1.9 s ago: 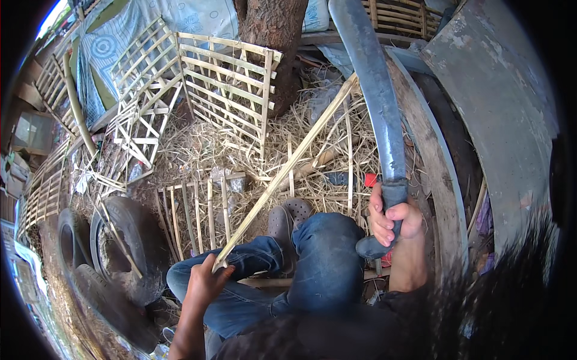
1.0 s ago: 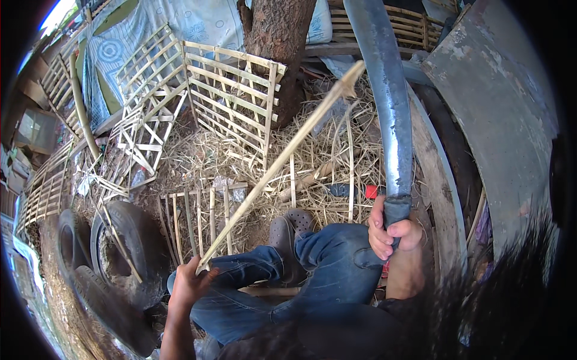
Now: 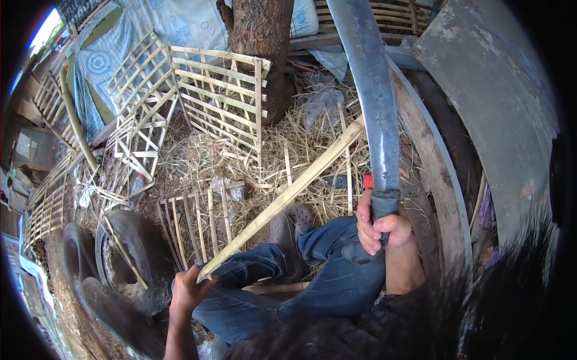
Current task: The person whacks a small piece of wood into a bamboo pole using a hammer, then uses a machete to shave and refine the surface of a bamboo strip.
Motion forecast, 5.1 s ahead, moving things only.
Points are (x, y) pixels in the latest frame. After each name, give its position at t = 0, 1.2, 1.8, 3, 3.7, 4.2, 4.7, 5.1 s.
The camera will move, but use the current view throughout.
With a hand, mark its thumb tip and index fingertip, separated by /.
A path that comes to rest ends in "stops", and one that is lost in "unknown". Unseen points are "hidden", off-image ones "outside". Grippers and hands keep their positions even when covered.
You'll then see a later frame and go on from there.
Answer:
machete with dark handle: (380, 117) (344, 128) (356, 124) (311, 144) (319, 135) (297, 151) (299, 153) (310, 148)
long bamboo strip: (293, 191) (282, 151) (296, 140) (311, 128) (312, 135) (306, 134) (315, 130) (323, 130)
left hand: (215, 281)/(203, 274) (236, 257)/(221, 253) (253, 241)/(235, 231) (257, 240)/(243, 227) (266, 236)/(251, 220) (269, 229)/(255, 214) (276, 221)/(258, 210) (278, 210)/(266, 194)
right hand: (378, 225)/(365, 217) (373, 231)/(356, 227) (378, 215)/(363, 216) (352, 226)/(337, 224) (337, 206)/(338, 206) (327, 219)/(331, 214) (325, 222)/(333, 221) (338, 228)/(337, 215)

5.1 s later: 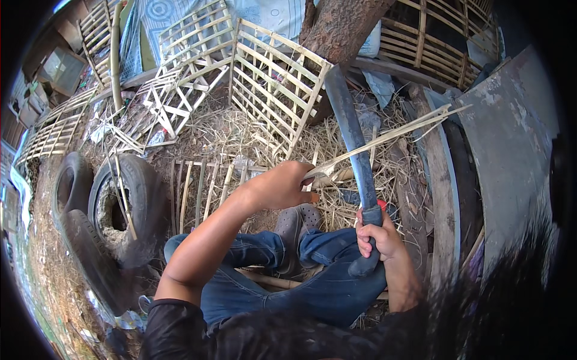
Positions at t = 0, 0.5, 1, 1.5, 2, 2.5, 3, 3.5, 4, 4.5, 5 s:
machete with dark handle: (358, 155) (357, 154) (368, 157) (389, 155) (382, 146) (396, 143) (361, 135) (359, 107) (298, 144) (245, 189) (303, 140)
long bamboo strip: (375, 143) (382, 143) (393, 132) (364, 108) (316, 84) (275, 125) (274, 201) (276, 196) (263, 143) (266, 153) (310, 178)
left hand: (314, 199)/(306, 182) (319, 195)/(314, 179) (335, 201)/(324, 187) (359, 192)/(343, 191) (365, 200)/(361, 198) (149, 153)/(142, 148) (195, 196)/(183, 180) (210, 229)/(194, 230) (235, 163)/(259, 190) (233, 170)/(278, 182) (273, 188)/(304, 221)
right hand: (360, 232)/(361, 221) (358, 232)/(361, 229) (365, 226)/(365, 223) (370, 211)/(370, 210) (355, 212)/(361, 203) (367, 217)/(376, 207) (364, 215)/(371, 202) (371, 183)/(377, 168) (336, 219)/(347, 207) (315, 234)/(324, 217) (353, 187)/(364, 172)

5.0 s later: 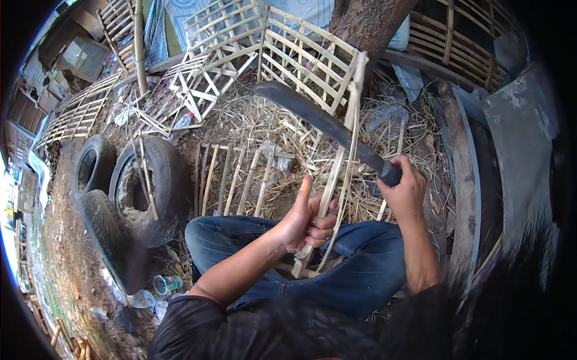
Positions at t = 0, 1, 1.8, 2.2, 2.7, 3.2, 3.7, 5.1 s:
machete with dark handle: (332, 127) (335, 130) (385, 134) (381, 127) (372, 152) (380, 132) (367, 146) (357, 154)
long bamboo strip: (337, 166) (329, 179) (361, 191) (333, 196) (316, 157) (293, 151) (297, 150) (263, 124)
left hand: (301, 173)/(330, 208) (285, 222)/(281, 244) (331, 206)/(332, 233) (285, 185)/(328, 204) (303, 148)/(311, 161) (170, 251)/(169, 237) (292, 149)/(294, 144) (270, 139)/(255, 114)
right hand: (379, 178)/(391, 163) (380, 179)/(387, 176) (412, 173)/(419, 167) (403, 176)/(409, 174) (384, 180)/(389, 179) (397, 180)/(401, 185) (401, 192)/(408, 192) (391, 195)/(398, 193)

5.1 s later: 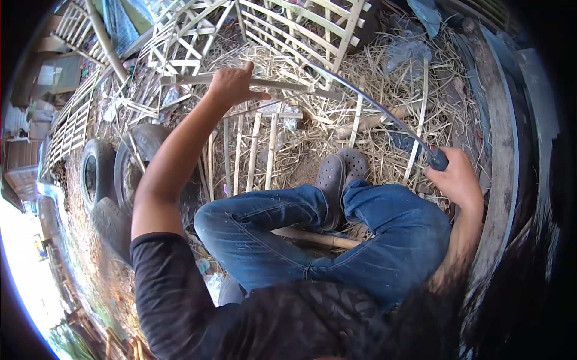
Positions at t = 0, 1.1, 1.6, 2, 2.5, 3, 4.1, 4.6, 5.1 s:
machete with dark handle: (386, 112) (310, 101) (325, 87) (315, 80) (322, 67) (302, 48) (267, 112) (264, 112) (278, 111)
long bamboo strip: (255, 83) (225, 147) (228, 101) (224, 100) (233, 84) (225, 86) (214, 93) (225, 90) (212, 67)
left hand: (269, 98)/(245, 71) (211, 123)/(249, 131) (182, 101)/(239, 94) (227, 92)/(230, 91) (240, 77)/(238, 81) (246, 86)/(240, 90) (209, 123)/(217, 124) (224, 110)/(231, 124) (217, 84)/(214, 83)
right hand: (431, 170)/(439, 166) (357, 168)/(367, 162) (364, 158)/(370, 151) (355, 149)/(367, 146) (356, 134)/(365, 135) (328, 122)/(342, 125) (300, 136)/(307, 137) (299, 137)/(305, 137) (296, 129)/(302, 129)

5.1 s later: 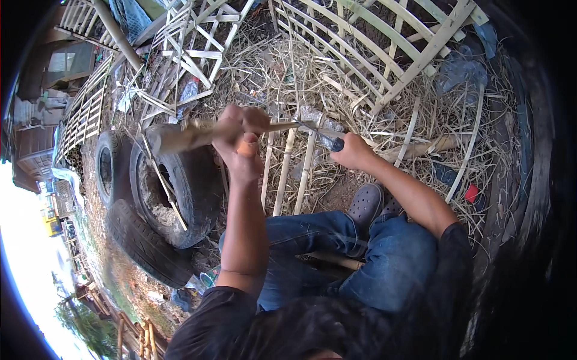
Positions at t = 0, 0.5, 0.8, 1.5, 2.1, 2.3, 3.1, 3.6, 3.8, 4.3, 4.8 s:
machete with dark handle: (316, 130) (303, 112) (310, 121) (308, 120) (305, 109) (316, 118) (302, 109) (293, 111) (316, 122) (315, 118) (313, 106)
long bamboo strip: (242, 130) (217, 76) (247, 102) (240, 106) (235, 78) (264, 88) (236, 91) (222, 117) (256, 103) (254, 83) (260, 60)
left hand: (249, 140)/(242, 121) (250, 268)/(217, 249) (254, 269)/(223, 250) (252, 270)/(221, 249) (248, 266)/(220, 247) (247, 265)/(220, 247) (246, 262)/(217, 244) stops
right hand: (335, 155)/(341, 154) (322, 140)/(333, 142) (332, 145)/(340, 142) (331, 143)/(337, 141) (325, 139)/(334, 138) (332, 142)/(341, 143) (328, 139)/(335, 138) (321, 137)/(329, 135) (332, 141)/(341, 141) (329, 136)/(343, 138) (332, 134)/(343, 136)

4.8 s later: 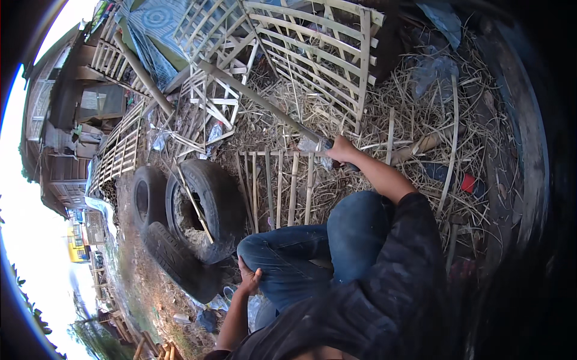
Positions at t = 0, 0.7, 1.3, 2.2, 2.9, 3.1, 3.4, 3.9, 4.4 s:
machete with dark handle: (308, 134) (299, 128) (303, 127) (238, 165) (205, 177) (203, 185) (205, 176) (208, 175) (217, 185)
long bamboo strip: (263, 103) (239, 91) (221, 121) (156, 280) (154, 287) (154, 287) (154, 274) (156, 294) (158, 290)
left hand: (261, 270)/(238, 256) (261, 271)/(239, 257) (264, 271)/(238, 256) (139, 323)/(160, 294) (128, 322)/(156, 308) (125, 332)/(149, 317) (122, 321)/(144, 305) (137, 335)/(159, 314) (133, 338)/(154, 319)
right hand: (327, 154)/(337, 155) (318, 151)/(328, 150) (324, 148)/(332, 145) (316, 192)/(323, 181) (279, 190)/(288, 185) (276, 195)/(284, 189) (277, 216)/(290, 210) (276, 193)/(286, 187) (274, 209)/(284, 205)

